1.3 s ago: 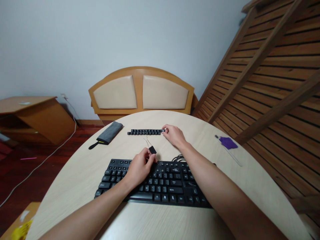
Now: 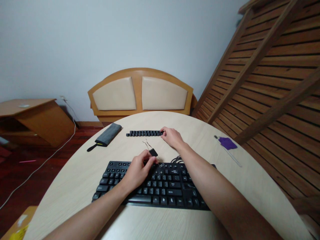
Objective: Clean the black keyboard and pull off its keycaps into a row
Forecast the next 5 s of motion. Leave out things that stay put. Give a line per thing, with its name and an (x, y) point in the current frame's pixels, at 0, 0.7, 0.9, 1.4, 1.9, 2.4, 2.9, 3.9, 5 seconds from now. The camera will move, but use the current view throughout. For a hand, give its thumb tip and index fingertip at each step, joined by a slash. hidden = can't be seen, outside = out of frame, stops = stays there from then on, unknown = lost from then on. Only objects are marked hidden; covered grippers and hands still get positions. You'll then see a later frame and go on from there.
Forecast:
black wire keycap puller: (153, 153) (158, 158) (159, 160) (163, 166) (158, 162) (148, 149) (148, 149) (150, 152) (153, 153)
black keycap: hidden hidden hidden hidden hidden (158, 159) (157, 161) (166, 133) (164, 134)
left hand: (156, 156)/(155, 162) (159, 162)/(160, 167) (160, 164)/(160, 167) (163, 170)/(163, 171) (161, 165)/(160, 167) (153, 153)/(151, 157) (152, 152)/(150, 158) (155, 155)/(152, 162) (157, 157)/(155, 163)
right hand: (163, 136)/(160, 132) (168, 150)/(166, 151) (171, 158)/(168, 159) (174, 172)/(168, 169) (169, 174)/(167, 170) (160, 166)/(156, 157) (159, 167)/(156, 163) (168, 135)/(166, 133) (165, 136)/(164, 131)

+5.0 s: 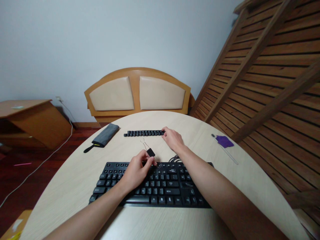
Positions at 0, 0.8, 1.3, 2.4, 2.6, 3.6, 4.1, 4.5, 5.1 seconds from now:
black wire keycap puller: (150, 153) (158, 161) (164, 163) (155, 157) stops
wide black keycap: hidden hidden hidden hidden (172, 160) (168, 130) stops
left hand: (155, 156)/(153, 162) (160, 166)/(160, 168) (163, 167)/(160, 171) (161, 161)/(159, 156) (160, 158)/(159, 154) (160, 160)/(160, 156) (160, 159)/(159, 159) stops
right hand: (164, 136)/(162, 131) (170, 164)/(166, 164) (170, 175)/(169, 170) (172, 167)/(170, 165) (173, 161)/(171, 159) (167, 131)/(166, 130) (167, 135)/(166, 133) stops

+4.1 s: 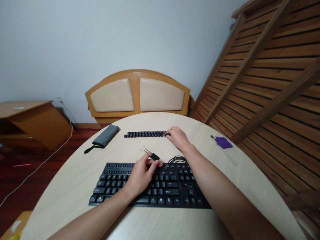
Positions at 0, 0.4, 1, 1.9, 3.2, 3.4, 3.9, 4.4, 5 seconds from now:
black keyboard: (155, 184) (155, 184) (155, 184) (148, 185) (143, 185) stops
black wire keycap puller: (154, 157) (155, 157) (155, 157) (148, 155) (158, 161) (161, 163) (161, 164) (160, 160) (159, 162)
left hand: (159, 160)/(158, 160) (159, 160)/(158, 160) (159, 160)/(158, 161) (153, 159)/(151, 159) (160, 164)/(159, 169) (161, 167)/(161, 171) (161, 168)/(160, 173) (161, 164)/(161, 170) (161, 166)/(160, 170)
right hand: (167, 136)/(166, 134) (166, 136)/(165, 134) (165, 135)/(164, 132) (177, 182)/(168, 169) (169, 174)/(163, 171) (169, 174)/(163, 172) (168, 175)/(163, 172) (167, 174)/(164, 171) (169, 175)/(166, 169)

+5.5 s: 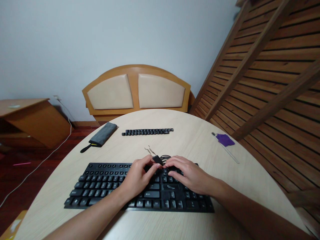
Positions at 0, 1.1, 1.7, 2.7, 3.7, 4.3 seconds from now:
black keycap: hidden hidden (174, 146) (171, 132) stops
right hand: (169, 174)/(164, 169) (167, 177)/(163, 174) (175, 148)/(171, 143) (172, 133)/(170, 131) (173, 133)/(172, 130) (173, 171)/(168, 165)

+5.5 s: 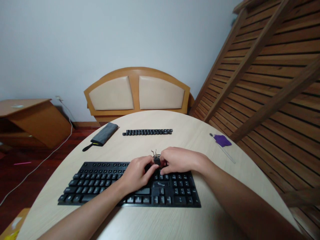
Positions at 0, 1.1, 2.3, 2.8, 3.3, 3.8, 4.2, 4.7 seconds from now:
black wire keycap puller: (157, 160) (146, 149) (149, 150) (149, 151) (149, 151) (151, 153) (154, 157) (157, 159)
black keycap: hidden (157, 161) (174, 132) stops
left hand: (157, 165)/(157, 169) (152, 152)/(150, 157) (153, 155)/(151, 160) (153, 154)/(152, 159) (153, 155)/(151, 160) (154, 156)/(153, 162) (157, 161)/(158, 165) (159, 163)/(159, 168)
right hand: (162, 174)/(163, 170) (158, 167)/(153, 162) (176, 134)/(174, 131) (175, 134)/(173, 131) (175, 134)/(173, 131) (171, 144)/(171, 145) (170, 163)/(168, 162) (170, 164)/(171, 163)

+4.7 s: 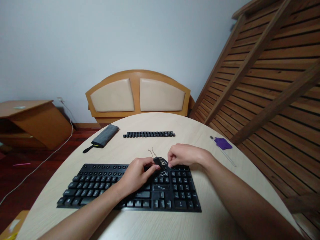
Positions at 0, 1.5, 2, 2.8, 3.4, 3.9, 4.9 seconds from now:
black wire keycap puller: (157, 161) (161, 167) (154, 158) (150, 154) (147, 151) (146, 151) (149, 153)
black keycap: hidden hidden hidden (159, 165) (158, 161) (154, 160) (178, 134)
left hand: (159, 166)/(159, 170) (161, 171)/(163, 174) (158, 163)/(156, 169) (155, 158)/(153, 163) (152, 155)/(152, 159) (151, 155)/(150, 160) (153, 156)/(152, 162)
right hand: (170, 166)/(171, 166) (167, 167)/(167, 166) (167, 177)/(163, 171) (163, 170)/(158, 165) (160, 168)/(156, 156) (156, 165)/(152, 162) (179, 136)/(178, 134)

